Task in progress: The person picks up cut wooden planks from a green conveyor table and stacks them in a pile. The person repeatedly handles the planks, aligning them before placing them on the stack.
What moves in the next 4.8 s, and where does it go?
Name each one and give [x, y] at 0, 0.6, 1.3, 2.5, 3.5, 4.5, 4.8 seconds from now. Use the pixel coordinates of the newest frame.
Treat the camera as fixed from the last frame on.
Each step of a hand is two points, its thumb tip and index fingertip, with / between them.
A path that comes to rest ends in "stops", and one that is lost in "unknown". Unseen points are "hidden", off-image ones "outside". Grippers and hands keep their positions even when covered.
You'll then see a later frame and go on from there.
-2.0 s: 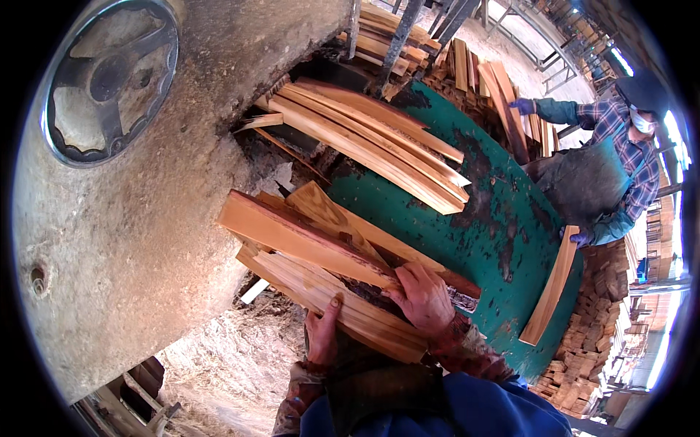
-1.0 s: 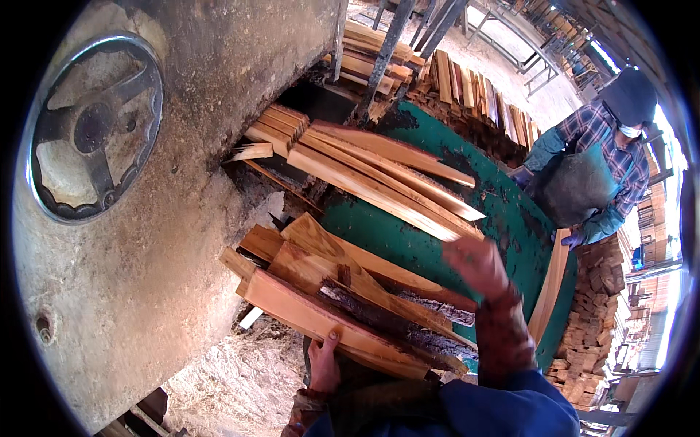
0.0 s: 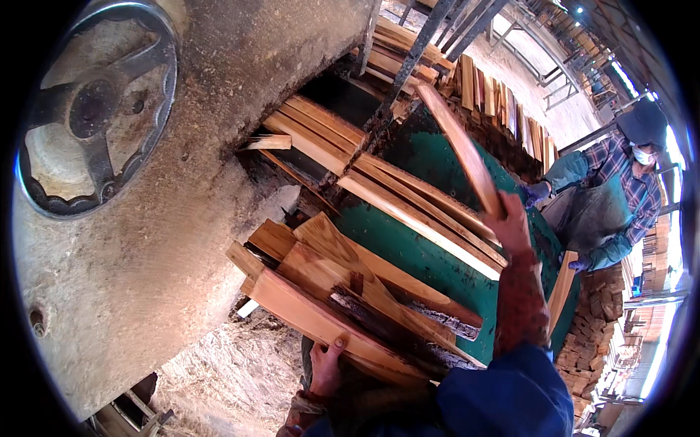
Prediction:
large bundle of wooden offcuts: [350, 300] [344, 304] [330, 296] [339, 295] [340, 300] [345, 305] [338, 294]
tapered bark-edged plank: [465, 151] [366, 252] hidden [375, 255] stops
small splintered wood scrap: [269, 142] [269, 142] [263, 162] hidden hidden [398, 298] [398, 298]
wide pale plank: [306, 139] [306, 139] [306, 139] [306, 139] [348, 192] [317, 246] [334, 312]
right hand: [481, 217]/[498, 194] [411, 284]/[409, 257] [281, 175]/[273, 150] [414, 320]/[403, 295] [385, 223]/[392, 208] [416, 262]/[426, 244] [387, 314]/[391, 294]

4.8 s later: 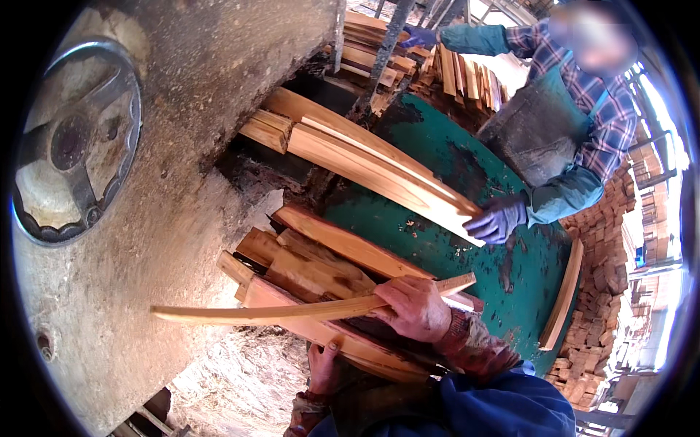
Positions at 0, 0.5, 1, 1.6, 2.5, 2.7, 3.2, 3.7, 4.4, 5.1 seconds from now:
large bundle of wooden offcuts: [334, 293] [350, 302] [343, 297] [346, 298] [340, 296] [343, 296] [345, 296] [357, 299] [356, 307] [360, 306]
wide pale plank: [317, 310] [350, 298] [338, 323] [343, 322] [344, 320] [346, 320] [342, 322] [350, 333] stops
dark bark-covered slab: hidden hidden hidden [305, 136] [319, 144] [330, 143] [345, 138] [427, 166] [379, 277] [379, 277]
yellow plank with red bark patch: [350, 131] [350, 131] [350, 131] [350, 131] [350, 131] [350, 131] [350, 131] [350, 131] [350, 131] [484, 259]
left hand: [334, 341]/[336, 331] [327, 338]/[327, 327] [326, 336]/[331, 330] [334, 339]/[334, 329] [339, 340]/[336, 330] [341, 340]/[337, 330] [336, 340]/[334, 331] [328, 342]/[325, 333] [312, 338]/[320, 325] [313, 339]/[318, 326]
right hand: [380, 308]/[382, 288] [437, 323]/[434, 304] [426, 348]/[420, 330] [413, 336]/[406, 317] [344, 152]/[360, 160] [361, 152]/[371, 155] [389, 155]/[395, 154] [484, 236]/[490, 208] [476, 222]/[477, 193] [481, 279]/[489, 248]

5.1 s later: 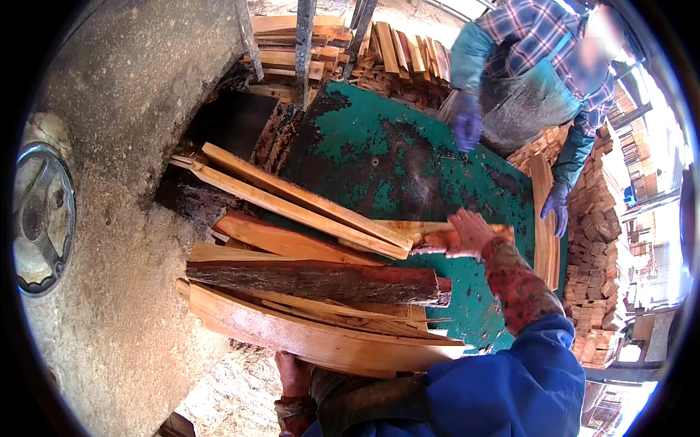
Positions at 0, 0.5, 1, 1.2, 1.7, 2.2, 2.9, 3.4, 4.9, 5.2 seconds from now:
large bundle of wooden offcuts: [323, 306] [321, 305] [314, 302] [316, 298] [305, 298] [308, 294] [299, 313] [308, 333] [422, 390] [471, 417]
wide pale plank: [323, 336] [322, 339] [318, 335] [322, 328] [317, 323] [315, 322] [292, 340] [290, 358] [388, 394] [458, 415]
yellow plank with red bark patch: [440, 236] [495, 252] [514, 288] [444, 258] [297, 243] [298, 242] [329, 259] [349, 293] [436, 352] [477, 391]
left hand: [280, 346]/[288, 332] [281, 348]/[289, 332] [283, 345]/[287, 333] [285, 343]/[292, 330] [291, 340]/[296, 328] [292, 344]/[299, 326] [269, 345]/[284, 328] [261, 357]/[281, 342] unknown
right hand: [450, 255]/[453, 221] [507, 296]/[524, 275] [495, 345]/[509, 331] [472, 338]/[493, 305] [352, 280]/[351, 252] [355, 268]/[367, 248] [359, 320]/[377, 299] [364, 368]/[377, 342] [421, 420]/[422, 395] outside/[458, 423]

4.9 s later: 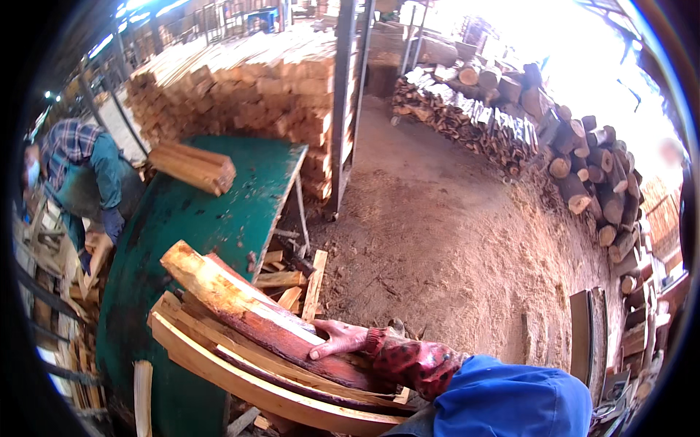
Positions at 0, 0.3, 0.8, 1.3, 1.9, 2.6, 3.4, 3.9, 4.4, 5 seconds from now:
large bundle of wooden offcuts: [279, 350] [350, 264] [423, 181] [423, 145] [445, 115] [454, 96] [475, 97] [480, 98] [482, 107] [481, 110]
wide pale plank: [268, 391] [339, 287] [421, 178] [417, 138] [441, 103] [450, 85] [473, 87] [477, 89] [482, 100] [479, 103]
yellow plank with red bark patch: [266, 315] [351, 234] [432, 165] [438, 137] [455, 111] [463, 95] [483, 100] [487, 101] [491, 110] [490, 114]
right hand: [312, 355]/[309, 333] [382, 285]/[370, 272] [447, 206]/[435, 205] [449, 160]/[446, 165] [460, 126]/[458, 134] [466, 104]/[465, 112] [483, 105]/[482, 113] [487, 104]/[487, 113] [489, 114]/[496, 124] [478, 123]/[484, 125]

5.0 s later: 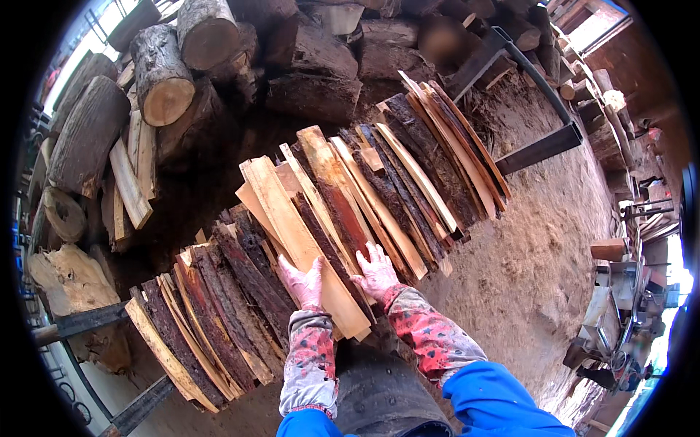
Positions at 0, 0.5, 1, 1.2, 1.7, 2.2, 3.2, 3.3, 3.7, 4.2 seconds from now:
large bundle of wooden offcuts: [315, 232] [323, 236] [329, 240] [329, 240] [329, 240] hidden hidden hidden hidden hidden
wide pale plank: [303, 246] [309, 248] [318, 258] [318, 258] [318, 258] hidden hidden hidden hidden hidden
yellow plank with red bark patch: [337, 202] [345, 219] [345, 219] [345, 219] [345, 219] hidden hidden hidden hidden hidden
left hand: [323, 258]/[283, 254] [330, 267]/[294, 259] [351, 361]/[334, 351] [357, 373]/[344, 370] [388, 366]/[378, 368] [417, 339]/[409, 339] [482, 362]/[480, 358] [498, 363]/[495, 359] [523, 391]/[520, 386] [506, 399]/[505, 394]
right hand: [352, 280]/[359, 253] [385, 317]/[390, 298] [420, 376]/[423, 369] [423, 391]/[425, 387] [421, 421]/[419, 423] [391, 428]/[384, 427] outside outside outside outside

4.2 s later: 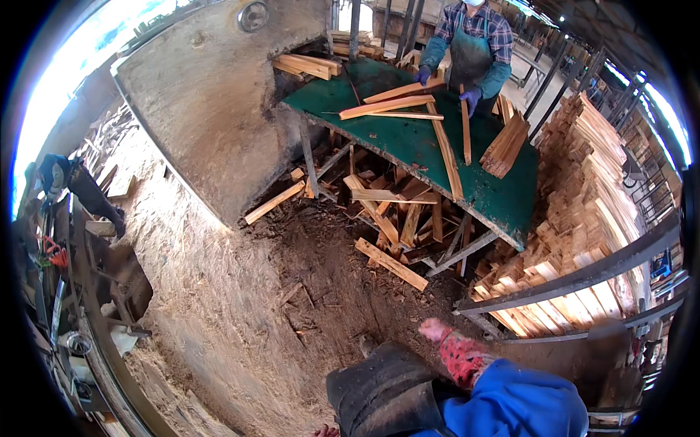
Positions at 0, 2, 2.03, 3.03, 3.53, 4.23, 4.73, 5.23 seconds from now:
small bundle of wooden planks: [388, 107] [368, 121] [363, 123] [306, 103] [309, 103] [314, 108] stops
thin reddish bark strip: [465, 126] [465, 126] [465, 126] [465, 126] [465, 126] [418, 108] [453, 106] [401, 95]
left hand: [326, 416]/[327, 420] [346, 147]/[350, 157] [345, 146]/[350, 156] [305, 114]/[307, 120] stops
right hand: [417, 331]/[421, 333] [375, 131]/[388, 119] [371, 133]/[385, 121] [322, 118]/[331, 109] [314, 128]/[321, 112] [416, 123]/[423, 118] [435, 133]/[439, 129] [401, 97]/[407, 94]

